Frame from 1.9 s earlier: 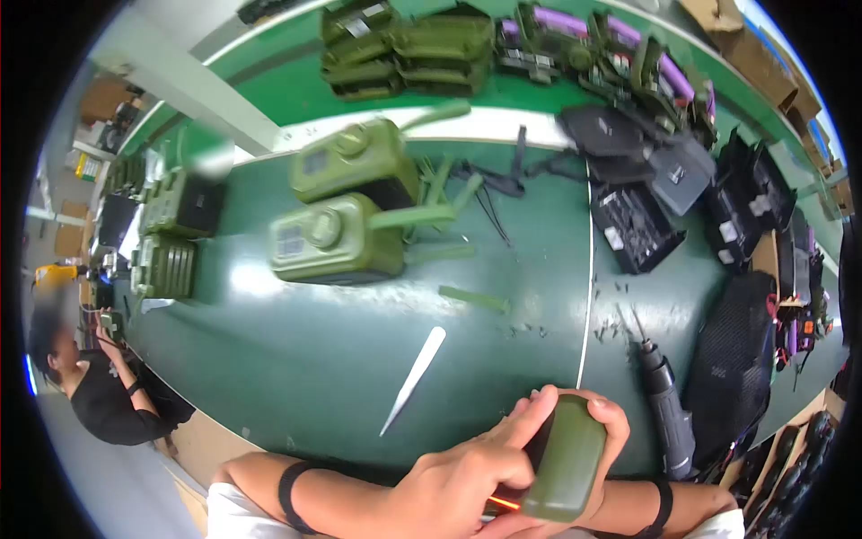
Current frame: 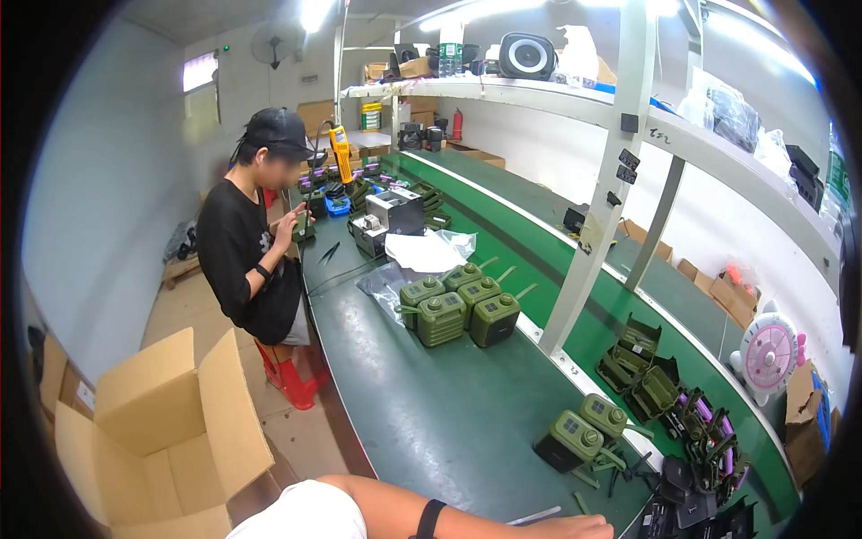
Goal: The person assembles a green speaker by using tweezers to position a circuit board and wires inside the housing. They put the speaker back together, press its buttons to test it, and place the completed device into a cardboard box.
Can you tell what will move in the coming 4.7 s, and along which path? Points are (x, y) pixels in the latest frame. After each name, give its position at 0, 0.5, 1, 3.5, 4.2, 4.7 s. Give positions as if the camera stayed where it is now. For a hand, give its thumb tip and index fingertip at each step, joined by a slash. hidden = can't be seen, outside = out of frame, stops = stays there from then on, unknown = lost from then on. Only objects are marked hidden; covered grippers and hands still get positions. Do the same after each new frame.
green jerrycan-shaped speaker: hidden hidden hidden hidden (531, 505) (550, 473)

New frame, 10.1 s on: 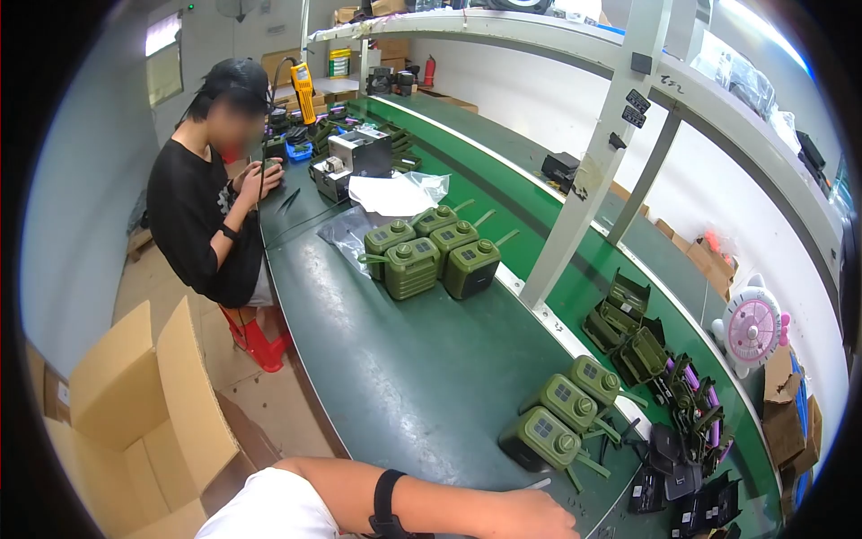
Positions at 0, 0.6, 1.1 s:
left hand: outside outside/(575, 531) (525, 464)/(578, 413)
right hand: outside/(538, 538) outside outside

